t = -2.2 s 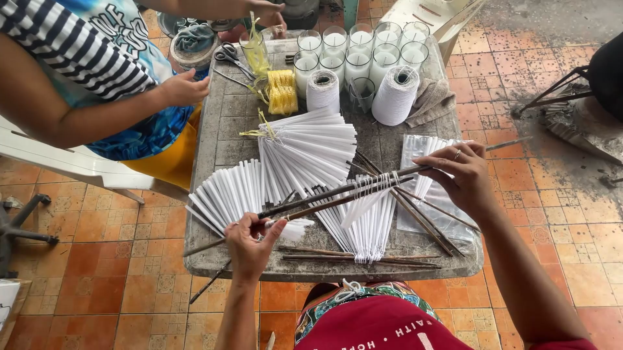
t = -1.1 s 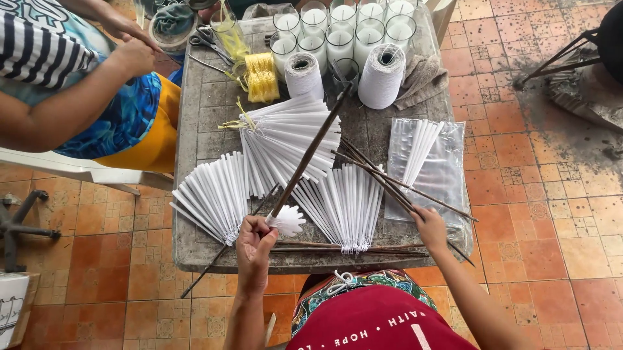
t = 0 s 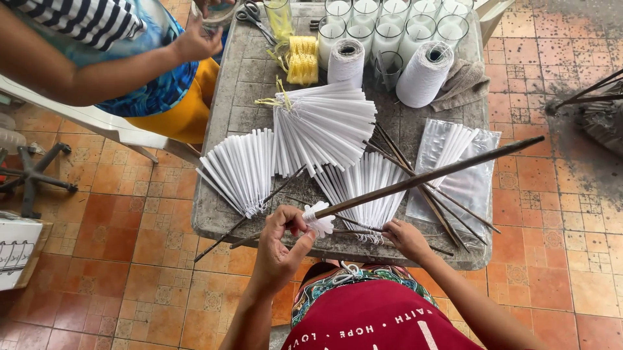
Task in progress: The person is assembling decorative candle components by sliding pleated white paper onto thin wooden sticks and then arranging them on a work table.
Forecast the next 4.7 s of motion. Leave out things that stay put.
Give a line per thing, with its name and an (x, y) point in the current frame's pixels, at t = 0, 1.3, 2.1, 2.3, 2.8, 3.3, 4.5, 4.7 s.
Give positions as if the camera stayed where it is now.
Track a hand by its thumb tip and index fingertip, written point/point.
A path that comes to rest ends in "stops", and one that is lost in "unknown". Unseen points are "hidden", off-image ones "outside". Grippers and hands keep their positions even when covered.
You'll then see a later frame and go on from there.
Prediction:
wooden stick with a large bunch of white candles: (380, 192) (299, 205) (382, 183) (376, 169) (365, 179) (371, 200) (372, 197) (368, 196)
thin wooden stick: (385, 231) (408, 166) (349, 196) (418, 216) (450, 193) hidden hidden hidden
left hand: (310, 234)/(302, 234) (287, 219)/(269, 218) (351, 228)/(346, 229) (349, 219)/(344, 222) (344, 209)/(338, 208) (351, 218)/(345, 207) (350, 213)/(348, 199) (347, 214)/(344, 201)
right hand: (383, 234)/(385, 232) (462, 158)/(463, 153) (392, 218)/(382, 202) (459, 239)/(452, 225) (439, 216)/(446, 204) (475, 167)/(468, 150) (573, 206)/(565, 204) unknown

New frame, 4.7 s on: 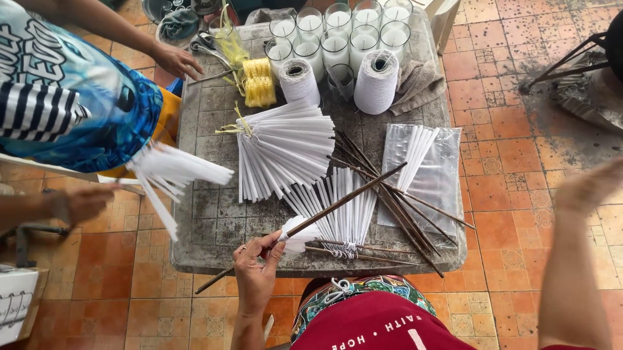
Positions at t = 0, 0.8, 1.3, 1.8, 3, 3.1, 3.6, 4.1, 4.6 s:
wooden stick with a large bunch of white candles: (304, 226) (290, 231) (275, 231) (260, 235) (260, 244) (236, 229) (199, 190) (234, 222) (234, 220)
thin wooden stick: (401, 192) (447, 90) (364, 169) (342, 176) (327, 235) (327, 227) (330, 191) (330, 196) (362, 198)
left hand: (284, 247)/(280, 233) (263, 257)/(257, 245) (241, 258)/(237, 250) (230, 259)/(226, 251) (195, 271)/(180, 272) (176, 254)/(162, 246) (166, 200)/(159, 193) (211, 225)/(208, 223) (244, 214)/(243, 217)

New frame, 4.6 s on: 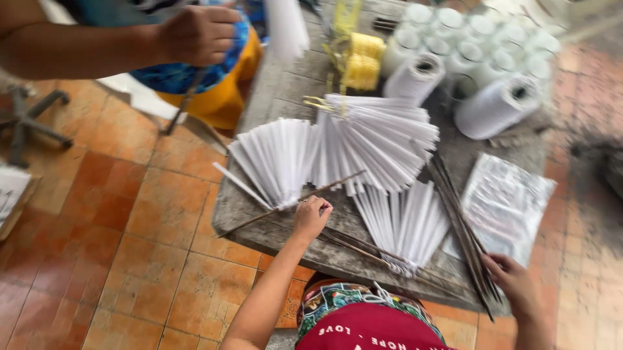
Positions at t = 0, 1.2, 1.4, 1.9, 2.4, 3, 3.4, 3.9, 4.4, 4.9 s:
wooden stick with a small bunch of white candles: (391, 259) (392, 255) (395, 257) (440, 229) (463, 226) (412, 279) (415, 275) (403, 276) (399, 276) (392, 265)
bundle of bare wooden sticks: (465, 238) (508, 212) (515, 213) (583, 255) (583, 255) (583, 255) (583, 255) (583, 255) (583, 255) (562, 246)
left hand: (330, 208)/(328, 210) (377, 259)/(386, 255) (378, 257)/(385, 255) (441, 251)/(447, 244) (466, 243)/(468, 234) (401, 284)/(404, 278) (411, 283)/(414, 277) (377, 273)/(376, 260) (373, 270)/(373, 266) (385, 266)/(387, 258)
right hand: (483, 259)/(482, 256) (502, 245)/(511, 243) (504, 244)/(513, 241) (496, 254)/(500, 252) (515, 255)/(514, 241) (441, 292)/(439, 285) (434, 289)/(435, 280) (428, 288)/(427, 284) (425, 289)/(426, 283) (480, 254)/(496, 243)

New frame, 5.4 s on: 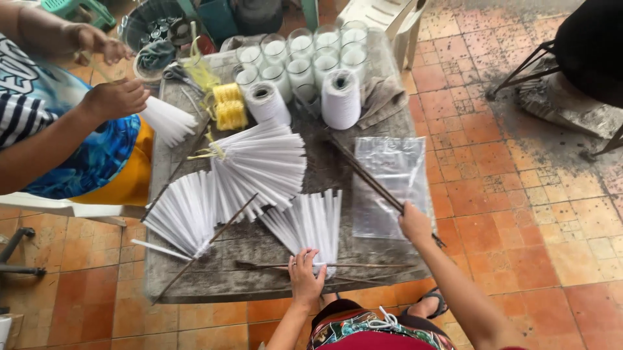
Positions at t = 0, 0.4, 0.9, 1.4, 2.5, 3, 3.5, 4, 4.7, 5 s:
bundle of bare wooden sticks: (385, 192) outside (587, 88) outside outside outside outside (318, 8) outside outside
white plastic chair: (389, 21) (389, 21) (389, 21) (389, 21) outside (376, 4) stops
left hand: (327, 266)/(319, 251) (478, 206)/(483, 222) (445, 129)/(439, 138) outside outside outside (341, 68)/(342, 73) (332, 75)/(332, 78) (329, 35)/(323, 41) (346, 8)/(337, 24)
right hand: (399, 217)/(406, 215) (507, 274)/(509, 255) (594, 238)/(588, 234) (571, 94)/(567, 96) outside outside (344, 48)/(348, 45) (337, 45)/(338, 48) outside outside

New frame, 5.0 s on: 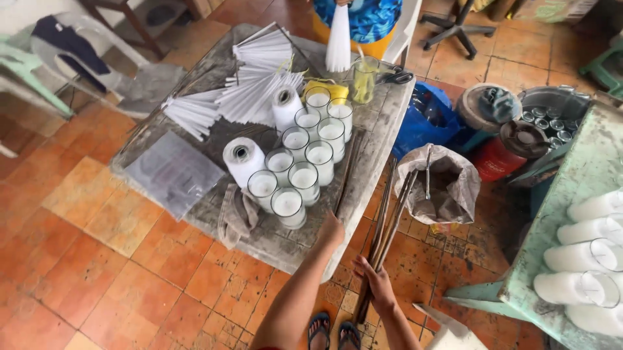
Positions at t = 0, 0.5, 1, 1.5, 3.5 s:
bundle of bare wooden sticks: (382, 243) (366, 231) (309, 240) outside outside
few dark wooden sticks: (347, 177) (360, 224) hidden hidden hidden
left hand: (337, 235)/(327, 215) (348, 307)/(334, 286) (300, 338)/(294, 338) outside outside
right hand: (361, 263)/(356, 261) (342, 275)/(342, 266) (279, 258)/(283, 253) outside outside

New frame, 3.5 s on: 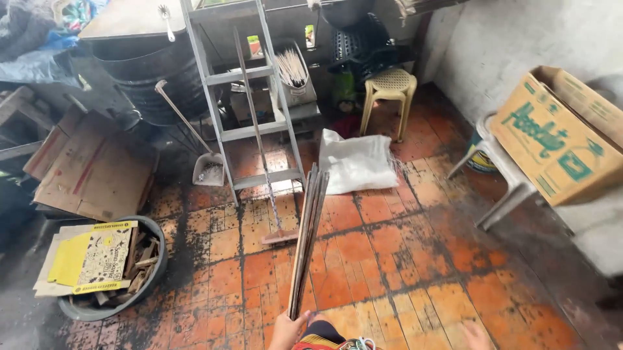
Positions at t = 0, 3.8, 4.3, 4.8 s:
left hand: (309, 313)/(295, 322) (145, 306)/(148, 304) outside outside

